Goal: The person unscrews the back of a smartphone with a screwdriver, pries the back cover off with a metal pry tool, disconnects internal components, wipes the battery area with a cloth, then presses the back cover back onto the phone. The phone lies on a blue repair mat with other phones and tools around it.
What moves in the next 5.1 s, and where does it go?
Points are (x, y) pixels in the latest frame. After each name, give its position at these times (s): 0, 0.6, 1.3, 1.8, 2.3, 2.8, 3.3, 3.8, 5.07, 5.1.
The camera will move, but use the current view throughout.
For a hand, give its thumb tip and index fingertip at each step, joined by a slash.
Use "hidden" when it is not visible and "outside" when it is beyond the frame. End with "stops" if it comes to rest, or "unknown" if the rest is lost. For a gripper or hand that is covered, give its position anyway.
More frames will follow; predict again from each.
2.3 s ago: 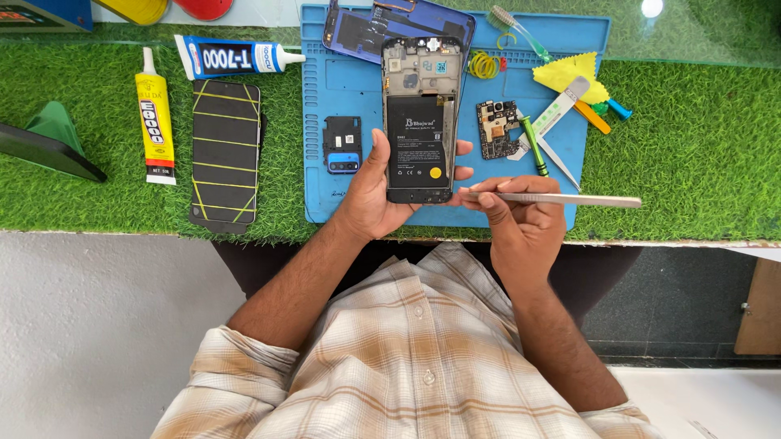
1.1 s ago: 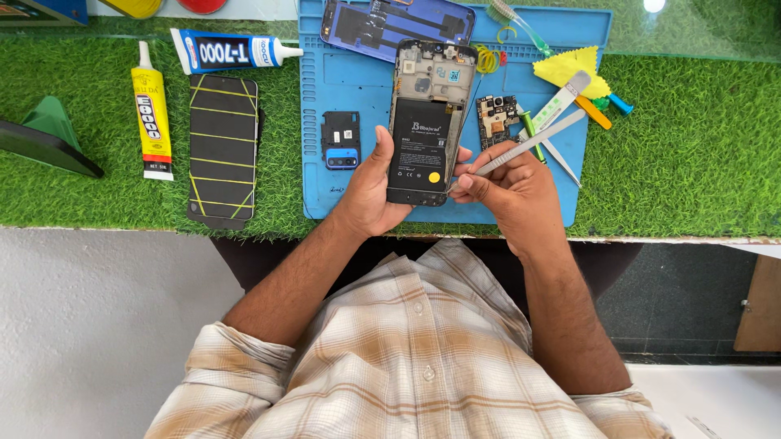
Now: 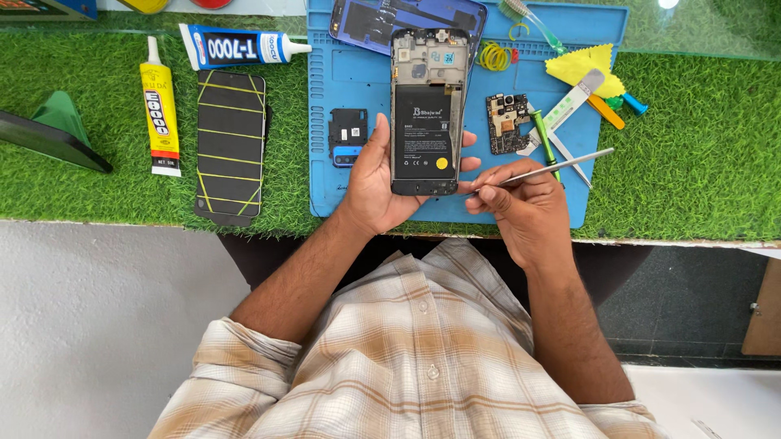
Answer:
opened smartphone with battery: (428, 112) (425, 112) (426, 112) (437, 117) (441, 121) (446, 124) (434, 115) (431, 112) (453, 125) (453, 125)
flat metal pry tool: (543, 169) (542, 192) (541, 197) (535, 188) (519, 145) (520, 147) (532, 169) (546, 199) (515, 153) (513, 150)
left hand: (375, 114)/(451, 115) (377, 114)/(448, 113) (378, 114)/(449, 113) (388, 121)/(457, 122) (393, 115)/(457, 128) (397, 115)/(462, 129) (385, 112)/(454, 111) (384, 116)/(455, 112) (402, 130)/(469, 143) (401, 131)/(467, 145)
right hand: (486, 187)/(493, 181) (485, 185)/(494, 179) (483, 185)/(492, 181) (477, 185)/(485, 181) (463, 178)/(469, 172) (470, 178)/(473, 171) (489, 184)/(491, 180) (475, 192)/(480, 185) (456, 186)/(462, 183) (457, 185)/(462, 182)

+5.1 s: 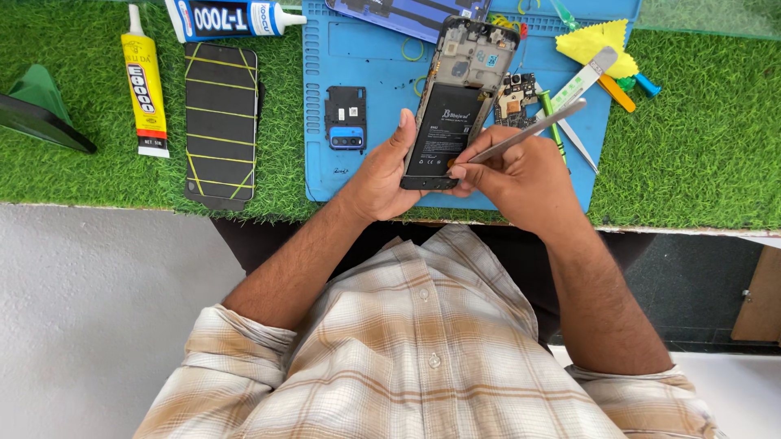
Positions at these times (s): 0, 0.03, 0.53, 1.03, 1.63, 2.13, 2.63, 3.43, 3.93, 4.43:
opened smartphone with battery: (455, 106) (455, 106) (453, 104) (435, 89) stops
flat metal pry tool: (519, 137) (517, 134) (500, 112) (557, 201) (475, 193) (516, 183) (520, 165) (485, 192) (485, 192) (508, 182)
black plastic speaker cover: (428, 183) (429, 184) (430, 183) (425, 171) (427, 172) (475, 142) (483, 116) stops
left hand: (402, 111)/(471, 126) (401, 112)/(469, 128) (391, 113)/(461, 131) (374, 93)/(456, 95) (380, 94)/(457, 94) (382, 94)/(459, 91) (385, 94)/(459, 89) (387, 107)/(461, 100) (389, 106)/(463, 102) (387, 97)/(464, 103)
right hand: (457, 170)/(463, 167) (457, 169)/(463, 166) (453, 163)/(455, 162) (509, 156)/(495, 144) (445, 186)/(449, 158) (492, 160)/(497, 142) (500, 131)/(507, 122) (465, 175)/(460, 163) (464, 173)/(461, 159) (463, 170)/(472, 142)

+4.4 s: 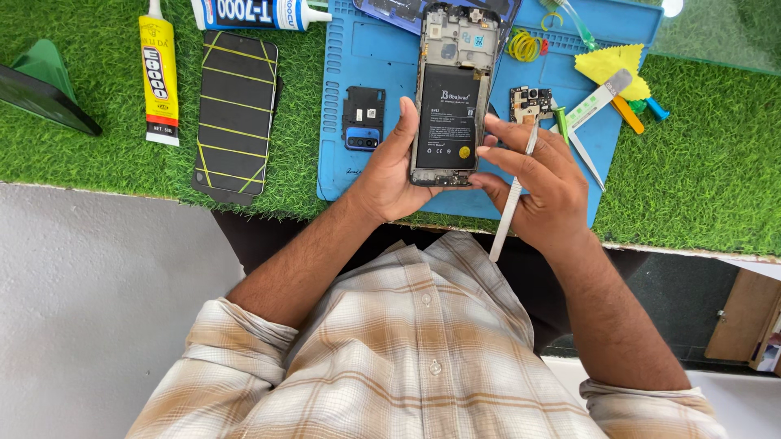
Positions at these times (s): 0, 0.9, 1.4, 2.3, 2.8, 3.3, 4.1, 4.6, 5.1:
opened smartphone with battery: (453, 98) (448, 99) (443, 101) (422, 171) (426, 173) (429, 172) (417, 197) stops
flat metal pry tool: (515, 193) (518, 192) (526, 191) (609, 144) (610, 141) (590, 142) (588, 149) stops
small charging circuit board: (450, 178) (453, 179) (510, 138) (444, 113) (449, 116) (452, 116) (435, 136) stops
left hand: (401, 100)/(475, 112) (396, 99)/(474, 102) (373, 167)/(437, 112) (411, 165)/(440, 120) (414, 167)/(440, 120) (415, 169)/(442, 120) (418, 131)/(450, 141) (429, 150)/(453, 144) (427, 148)/(453, 143)
right hand: (471, 178)/(483, 151) (486, 170)/(511, 116) (495, 164)/(511, 126) (606, 155)/(604, 163) (603, 150)/(594, 157) (600, 153)/(600, 148) (451, 156)/(455, 135) (458, 160)/(460, 143) (459, 158)/(458, 144)

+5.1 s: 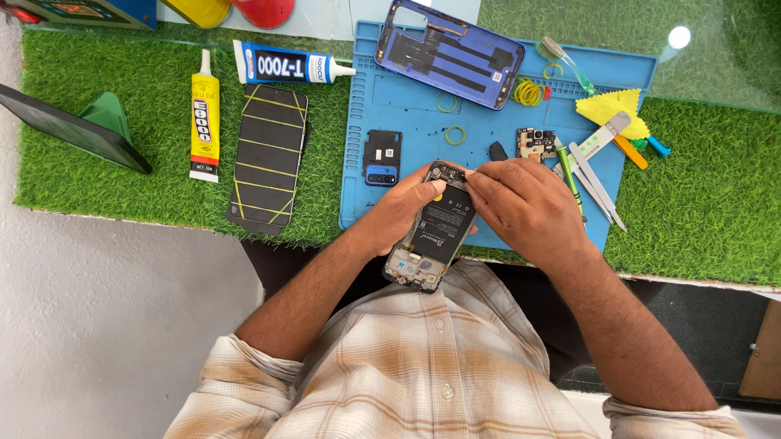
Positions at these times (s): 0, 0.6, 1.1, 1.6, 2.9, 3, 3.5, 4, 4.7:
flat metal pry tool: (593, 182) (593, 182) (582, 175) (633, 158) (639, 171) stops
metal tweezers: (591, 193) (591, 193) (591, 193) (591, 193) (556, 211) (538, 216) (523, 219) (514, 223) (490, 192)
right hand: (472, 191)/(470, 178) (581, 159)/(584, 150) (584, 204)/(598, 191) (644, 185)/(646, 180) (507, 209)/(534, 192) (494, 205)/(516, 196) (482, 202)/(493, 196) (477, 203)/(481, 197) (459, 190)/(466, 168)

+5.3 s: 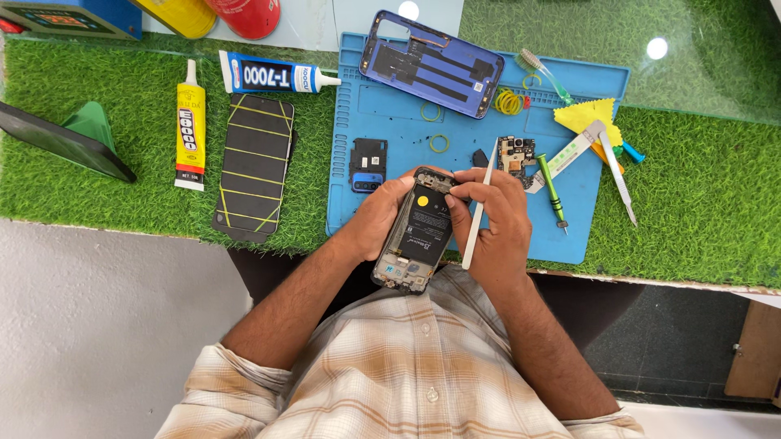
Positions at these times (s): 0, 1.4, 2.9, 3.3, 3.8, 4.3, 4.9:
opened smartphone with battery: (419, 230) (422, 236) (415, 228) (416, 228) (422, 238) (449, 170) (417, 173)
metal tweezers: (481, 204) (482, 175) (587, 178) (605, 177) (500, 209) (529, 239) (502, 243)
small charging circuit board: (436, 180) (440, 161) (559, 152) stops
left hand: (412, 176)/(447, 178) (424, 185)/(450, 192) (407, 166)/(447, 171) (407, 164)/(447, 171) (418, 175)/(456, 162) (374, 164)/(427, 145) (406, 184)/(433, 138)
right hand: (449, 196)/(458, 190) (452, 166)/(461, 161) (566, 158)/(575, 157) (581, 156)/(589, 145) (470, 200)/(473, 175) (502, 215)/(498, 190) (476, 223)/(468, 212)

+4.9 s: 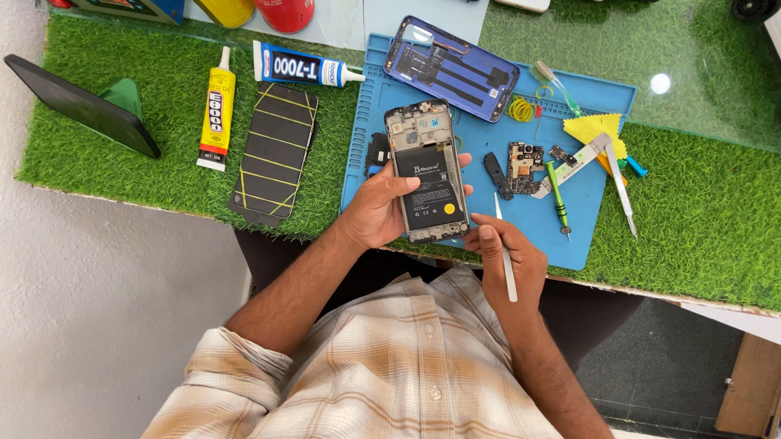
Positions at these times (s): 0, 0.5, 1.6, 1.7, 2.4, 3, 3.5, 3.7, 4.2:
opened smartphone with battery: (427, 172) (435, 177) (424, 190) (427, 190) (432, 173) (440, 181) stops
metal tweezers: (504, 249) (496, 243) (611, 165) (596, 152) (424, 223) (453, 262) (513, 271) (613, 242) (530, 223)
yellow cleaning cloth: (596, 133) (596, 133) (585, 132) (582, 127) (421, 186) (438, 218) (470, 245) (558, 228) (588, 156)
left hand: (417, 181)/(445, 141) (394, 147)/(457, 148) (393, 157)/(450, 164) (394, 157)/(452, 164) (382, 145)/(451, 162) (403, 150)/(461, 157) (404, 150)/(462, 159) (404, 151)/(461, 160) (409, 161)/(461, 164)
right hand: (481, 226)/(473, 216) (458, 240)/(477, 204) (585, 150)/(601, 135) (572, 146)/(591, 134) (401, 237)/(403, 182) (439, 254)/(428, 238) (480, 249)/(485, 248) (569, 214)/(586, 218) (497, 204)/(513, 188)

